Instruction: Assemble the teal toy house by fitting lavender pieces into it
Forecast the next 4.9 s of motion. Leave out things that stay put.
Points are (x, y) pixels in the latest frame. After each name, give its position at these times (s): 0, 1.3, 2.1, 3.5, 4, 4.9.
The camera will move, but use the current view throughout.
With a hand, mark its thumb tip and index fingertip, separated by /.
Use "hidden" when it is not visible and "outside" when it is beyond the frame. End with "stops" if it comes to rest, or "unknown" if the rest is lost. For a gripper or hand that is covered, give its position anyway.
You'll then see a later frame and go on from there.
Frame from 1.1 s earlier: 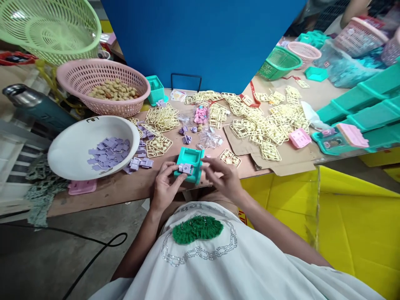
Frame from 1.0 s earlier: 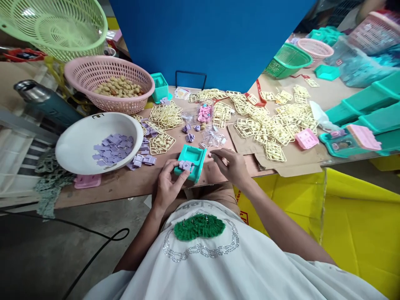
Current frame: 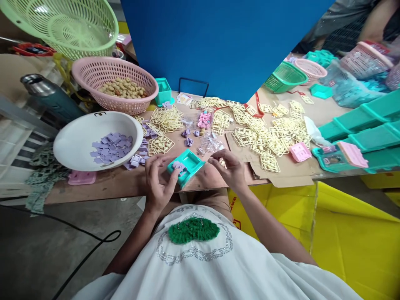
teal toy house: (186, 167) (178, 168) (182, 169) stops
left hand: (177, 168)/(171, 159) (185, 173)/(172, 160) (195, 178)/(176, 160) stops
right hand: (208, 159)/(210, 160) (181, 160)/(182, 164) (181, 164)/(184, 166) (178, 165)/(183, 170) (170, 169)/(183, 166) (168, 171)/(181, 167)

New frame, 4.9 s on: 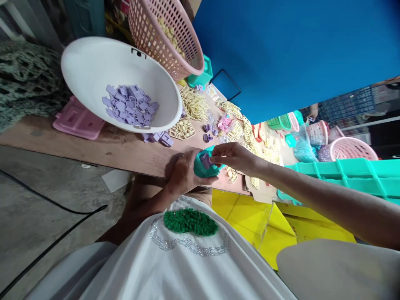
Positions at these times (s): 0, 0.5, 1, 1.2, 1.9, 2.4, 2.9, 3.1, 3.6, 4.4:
teal toy house: (208, 163) (206, 163) (205, 162) (205, 162) (204, 164) (204, 163) (206, 165) (214, 170) (227, 178) (235, 180)
small lavender plastic piece: (206, 161) (205, 161) (205, 161) (205, 160) (205, 161) (205, 160) (207, 165) (214, 172) (226, 186) (234, 187)
left hand: (213, 177)/(204, 153) (215, 177)/(204, 155) (210, 176)/(203, 153) (210, 174)/(203, 153) (209, 174)/(201, 153) (207, 175)/(201, 152) (210, 173)/(205, 162) (211, 170)/(204, 170) (222, 181)/(214, 187) (230, 181)/(222, 187)
right hand: (206, 163)/(214, 162) (211, 159)/(214, 163) (210, 158)/(213, 161) (211, 159)/(211, 163) (206, 158)/(207, 166) (211, 158)/(212, 162) (232, 169)/(224, 171) (231, 176)/(222, 178) (240, 188)/(230, 190) (245, 192)/(238, 195)

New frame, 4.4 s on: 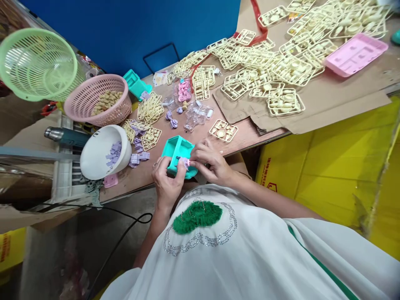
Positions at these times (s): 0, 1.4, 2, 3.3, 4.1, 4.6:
teal toy house: (179, 157) (180, 157) (177, 156) (178, 155) (175, 155) (171, 152)
small lavender plastic piece: (184, 163) (183, 160) (179, 159) (182, 157) (180, 160) (178, 156)
left hand: (180, 160)/(175, 170) (177, 157)/(176, 168) (174, 157)/(173, 168) (177, 152)/(173, 166) (175, 154)/(172, 168) (173, 153)/(172, 164)
right hand: (190, 163)/(193, 168) (190, 155)/(191, 158) (189, 161)/(182, 159) (186, 151)/(190, 156) (184, 157)/(186, 165) (181, 154)/(183, 160)

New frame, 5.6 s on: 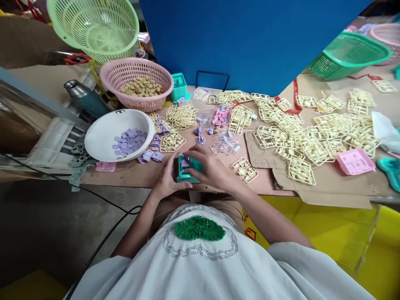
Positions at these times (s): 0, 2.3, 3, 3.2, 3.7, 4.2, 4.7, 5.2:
teal toy house: (189, 168) (195, 162) (194, 163) (194, 163) stops
left hand: (188, 179)/(183, 153) (194, 175)/(178, 151) (195, 177)/(180, 152) stops
right hand: (188, 167)/(182, 158) (222, 161)/(219, 165) (219, 166)/(218, 172) (223, 168)/(219, 172) (184, 157)/(189, 159) (187, 158)/(190, 160) (184, 156)/(191, 161) (182, 158)/(190, 161)

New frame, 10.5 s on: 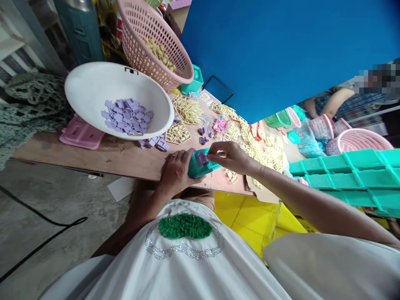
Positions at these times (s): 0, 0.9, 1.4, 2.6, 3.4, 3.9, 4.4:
right hand: (207, 156)/(210, 159) (206, 155)/(209, 158) (206, 157)/(208, 160) (201, 158)/(208, 159) (204, 156)/(208, 159) (205, 156)/(206, 159) (210, 150)/(210, 151)

